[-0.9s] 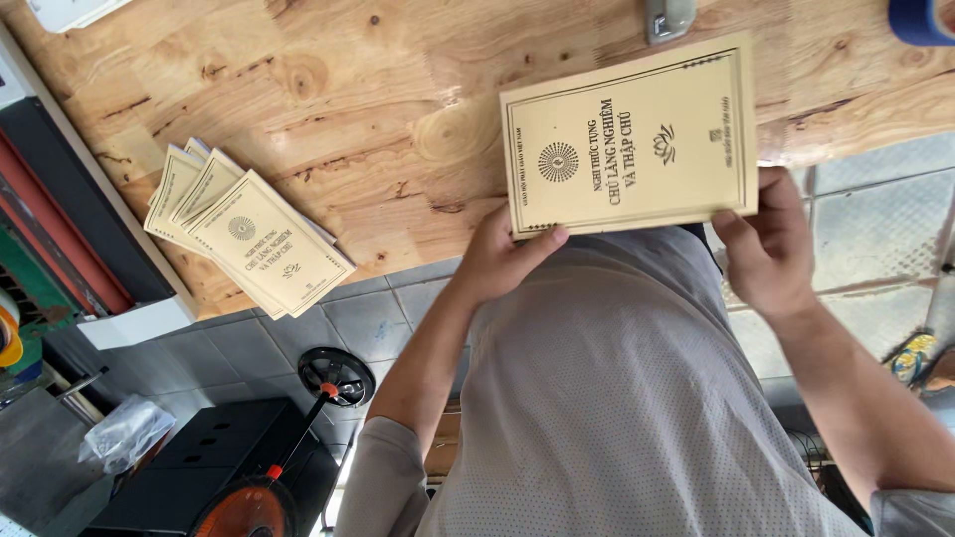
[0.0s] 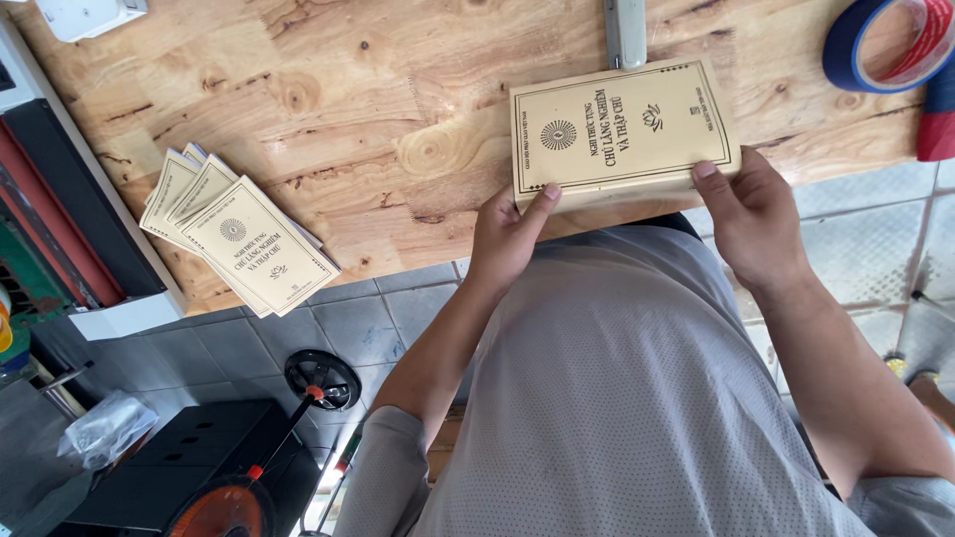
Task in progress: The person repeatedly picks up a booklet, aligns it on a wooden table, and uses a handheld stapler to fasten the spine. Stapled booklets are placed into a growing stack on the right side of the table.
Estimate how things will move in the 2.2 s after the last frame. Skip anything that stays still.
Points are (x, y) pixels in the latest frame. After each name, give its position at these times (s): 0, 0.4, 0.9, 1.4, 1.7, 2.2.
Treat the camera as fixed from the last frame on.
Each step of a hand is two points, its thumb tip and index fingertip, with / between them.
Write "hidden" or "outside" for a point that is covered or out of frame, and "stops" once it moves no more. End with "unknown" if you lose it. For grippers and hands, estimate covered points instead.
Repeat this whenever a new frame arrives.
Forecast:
cream booklet with printed cover: (621, 134) (620, 125) (600, 93) (604, 68) (612, 61) (611, 65)
left hand: (553, 188)/(559, 187) (551, 155)/(559, 161) (543, 109)/(551, 116) (557, 87)/(557, 101) (564, 77)/(562, 91) (558, 84)/(556, 115)
right hand: (702, 166)/(690, 160) (695, 129)/(683, 129) (668, 82)/(667, 95) (662, 58)/(707, 60) (679, 36)/(702, 31) (671, 51)/(704, 68)

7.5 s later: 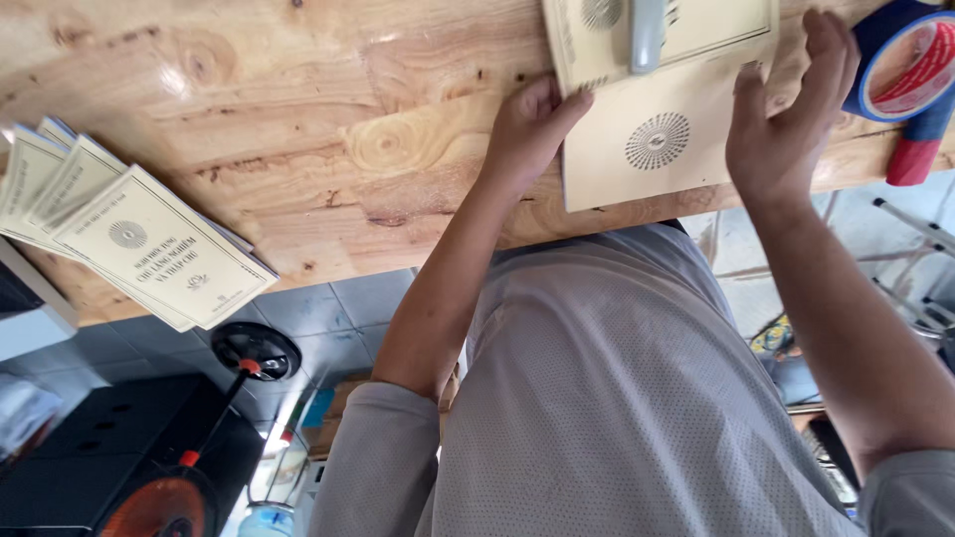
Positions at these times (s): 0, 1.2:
left hand: (592, 92)/(587, 101) (463, 177)/(476, 171)

